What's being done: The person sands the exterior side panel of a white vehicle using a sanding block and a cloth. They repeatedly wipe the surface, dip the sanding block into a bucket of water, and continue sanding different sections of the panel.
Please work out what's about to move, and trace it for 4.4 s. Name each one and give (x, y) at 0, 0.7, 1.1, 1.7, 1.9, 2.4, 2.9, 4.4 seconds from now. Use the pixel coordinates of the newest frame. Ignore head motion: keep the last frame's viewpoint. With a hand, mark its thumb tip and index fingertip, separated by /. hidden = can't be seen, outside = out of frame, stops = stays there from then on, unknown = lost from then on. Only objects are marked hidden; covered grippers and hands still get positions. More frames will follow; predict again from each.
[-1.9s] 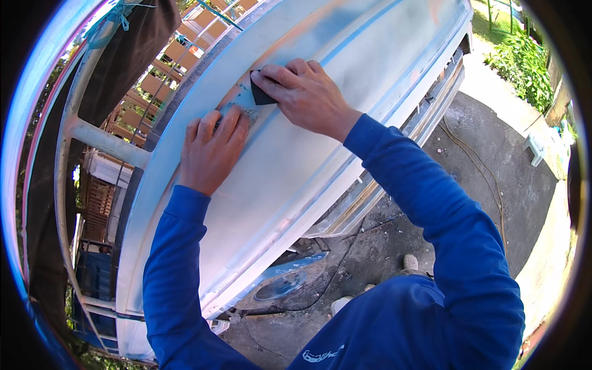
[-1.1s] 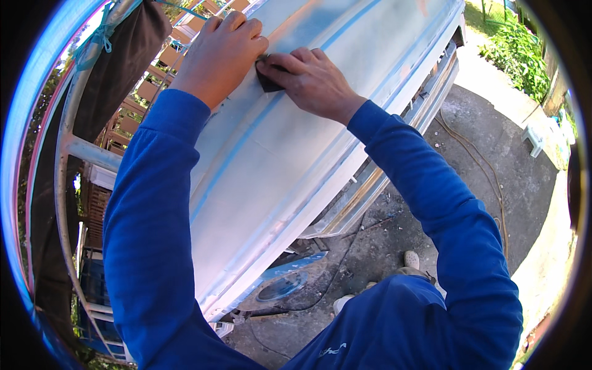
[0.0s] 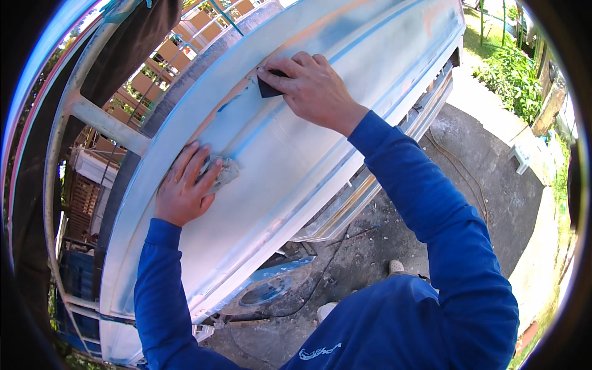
black sanding pad: (269, 85) (269, 92) (251, 103) (256, 98) (254, 95) (247, 99) (244, 99) (250, 88)
left hand: (203, 189)/(219, 164) (207, 188)/(220, 163) (210, 188)/(220, 161) (216, 187)/(220, 159) (215, 188)/(219, 161) (217, 186)/(221, 159) (218, 182)/(222, 157) (219, 181)/(221, 157)
right hand: (286, 88)/(266, 73) (285, 96)/(262, 80) (268, 106)/(250, 89) (269, 103)/(252, 87) (272, 104)/(254, 83) (261, 109)/(250, 90) (257, 109)/(248, 88) (255, 106)/(256, 78)

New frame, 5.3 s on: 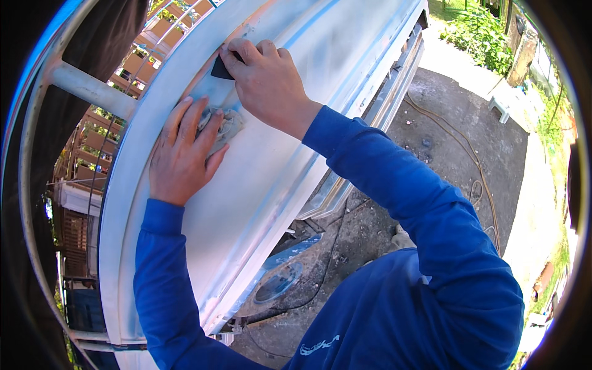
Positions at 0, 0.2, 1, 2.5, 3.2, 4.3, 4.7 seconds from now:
black sanding pad: (224, 67) (210, 91) (341, 143) (355, 103) (246, 80) (167, 159) (166, 168)
crumpled gray cloth: (225, 125) (222, 124) (257, 33) (245, 84) (170, 211) (307, 218) (344, 293)
left hand: (215, 145)/(218, 115) (212, 147)/(217, 122) (248, 48)/(253, 42) (230, 95)/(227, 43) (166, 222)/(147, 178) (310, 221)/(297, 212) (343, 294)/(335, 291)
right hand: (245, 68)/(232, 46) (231, 93)/(210, 75) (351, 156)/(334, 134) (366, 114)/(346, 93) (265, 85)/(235, 69) (176, 171)/(152, 185) (180, 177)/(158, 191)

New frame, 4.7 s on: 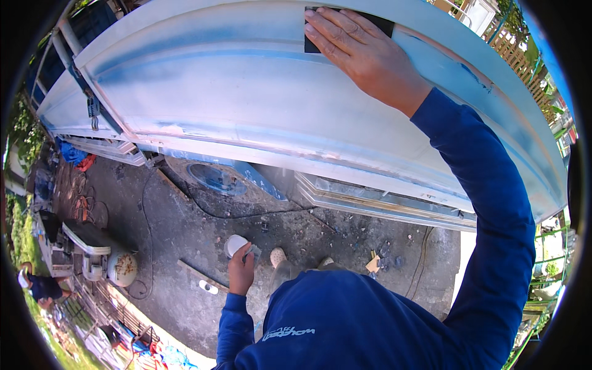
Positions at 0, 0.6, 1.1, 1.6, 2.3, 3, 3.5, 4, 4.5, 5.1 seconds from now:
black sanding pad: (344, 31) (295, 34) (340, 35) (296, 26) (325, 25) (436, 196) (438, 48) (151, 20) outside (202, 13)
crumpled gray cloth: (253, 253) (237, 236) (227, 246) (238, 245) (191, 158) (192, 2) outside (116, 70) (171, 241) (194, 205)
left hand: (251, 253)/(250, 243) (239, 238)/(238, 228) (223, 245)/(224, 236) (235, 248)/(236, 239) (171, 155)/(178, 143) (222, 4)/(177, 6) (281, 18)/outside (127, 80)/(116, 68) (177, 245)/(170, 236) (198, 210)/(194, 200)
right hand: (336, 48)/(314, 28) (310, 47)/(289, 21) (337, 51)/(316, 26) (288, 37)/(268, 18) (334, 40)/(303, 21) (433, 207)/(437, 184) (432, 64)/(418, 31) (153, 46)/(136, 35) (296, 18)/(266, 15) (187, 51)/(169, 25)

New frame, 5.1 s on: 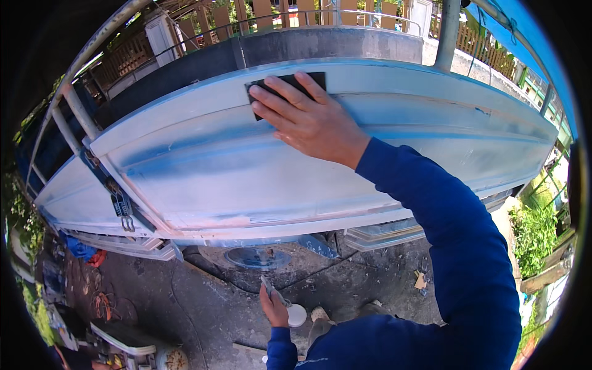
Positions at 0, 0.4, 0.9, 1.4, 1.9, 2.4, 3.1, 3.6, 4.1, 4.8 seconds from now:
black sanding pad: (287, 94) (422, 92) (498, 134) (453, 252) (454, 262) (451, 281) (432, 290) (433, 301) (439, 301) (425, 297)
crumpled gray cloth: (268, 288) (244, 175) (436, 72) (481, 79) (459, 74) (396, 229) (433, 286) (420, 282) (412, 279) (415, 289)
left hand: (275, 291)/(266, 283) (248, 185)/(240, 159) (432, 89)/(436, 73) (485, 91)/(479, 85) (458, 90)/(459, 77) (401, 205)/(392, 206) (437, 283)/(433, 290) (418, 291)/(419, 289) (419, 286)/(420, 280) (418, 280)/(416, 278)
right hand: (271, 136)/(251, 105) (397, 112)/(410, 81) (495, 151)/(499, 135) (454, 255)/(454, 244) (454, 264)/(455, 252) (454, 281)/(451, 280) (434, 288)/(431, 287) (436, 302)/(434, 302) (442, 303)/(440, 303) (429, 297)/(428, 297)

